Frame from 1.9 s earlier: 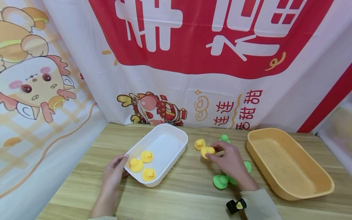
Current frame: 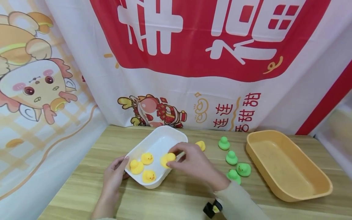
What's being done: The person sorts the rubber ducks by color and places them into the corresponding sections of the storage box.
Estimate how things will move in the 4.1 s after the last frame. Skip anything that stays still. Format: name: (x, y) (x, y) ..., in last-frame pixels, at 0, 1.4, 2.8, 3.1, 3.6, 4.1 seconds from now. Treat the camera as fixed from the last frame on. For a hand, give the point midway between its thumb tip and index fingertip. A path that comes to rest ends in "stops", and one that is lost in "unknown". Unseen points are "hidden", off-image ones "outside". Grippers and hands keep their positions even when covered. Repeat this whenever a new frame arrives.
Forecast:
yellow rubber duck: (168, 160) (156, 165) stops
right hand: (165, 159) (155, 145) (193, 143) (194, 145) (195, 149) (194, 151)

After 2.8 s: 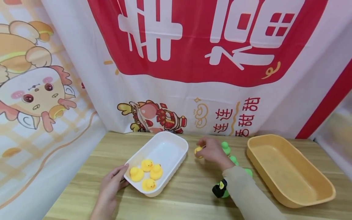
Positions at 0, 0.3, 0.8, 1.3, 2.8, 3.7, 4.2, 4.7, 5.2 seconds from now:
yellow rubber duck: (199, 152) (198, 152) (199, 154) (200, 155) (205, 157) (202, 156) (200, 154) (193, 150) (189, 150)
right hand: (194, 149) (195, 151) (196, 155) (195, 156) (202, 155) (199, 154) (197, 152) (189, 149) (185, 148)

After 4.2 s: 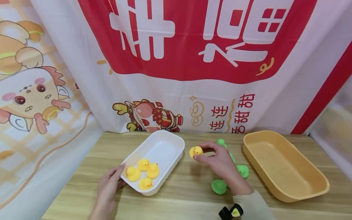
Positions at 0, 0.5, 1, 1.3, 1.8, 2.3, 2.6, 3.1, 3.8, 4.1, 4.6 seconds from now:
yellow rubber duck: (196, 152) (189, 148) (185, 148) (176, 148) (162, 152) (158, 153) (159, 154) (159, 158) stops
right hand: (193, 150) (185, 147) (181, 146) (172, 148) (159, 151) (153, 152) (155, 154) (157, 158) (158, 157) (156, 154) (154, 148)

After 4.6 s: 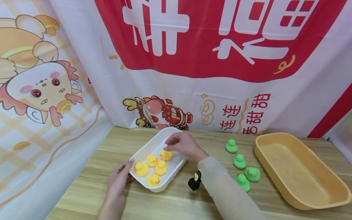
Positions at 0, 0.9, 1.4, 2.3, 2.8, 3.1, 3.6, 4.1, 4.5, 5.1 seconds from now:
left hand: (131, 159) (132, 158) (132, 158) (133, 157) (132, 157) (131, 158) (131, 158) (124, 153) (164, 155) (227, 187)
right hand: (163, 145) (224, 142) (315, 160) (330, 173) stops

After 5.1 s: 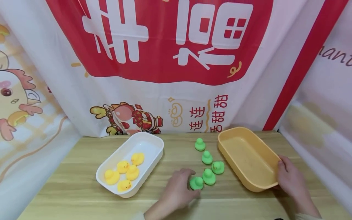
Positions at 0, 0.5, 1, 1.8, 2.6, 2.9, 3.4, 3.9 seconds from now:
green rubber duck: (196, 183) (197, 182) (193, 175) (222, 159) (262, 175) (256, 170) (259, 174) (259, 179)
left hand: (195, 183) (194, 182) (193, 175) (223, 158) (260, 173) (255, 168) (257, 173) (257, 177)

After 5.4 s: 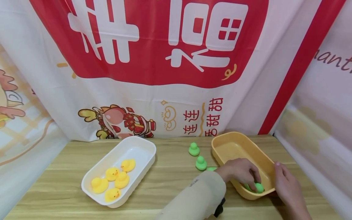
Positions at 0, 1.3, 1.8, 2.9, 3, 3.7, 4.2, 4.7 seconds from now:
green rubber duck: (202, 184) (202, 184) (202, 184) (203, 183) (202, 183) (202, 184) (205, 168) (212, 160)
left hand: (255, 186) (240, 146) (211, 160) (202, 182) (202, 182) (202, 182) (205, 167) (212, 158)

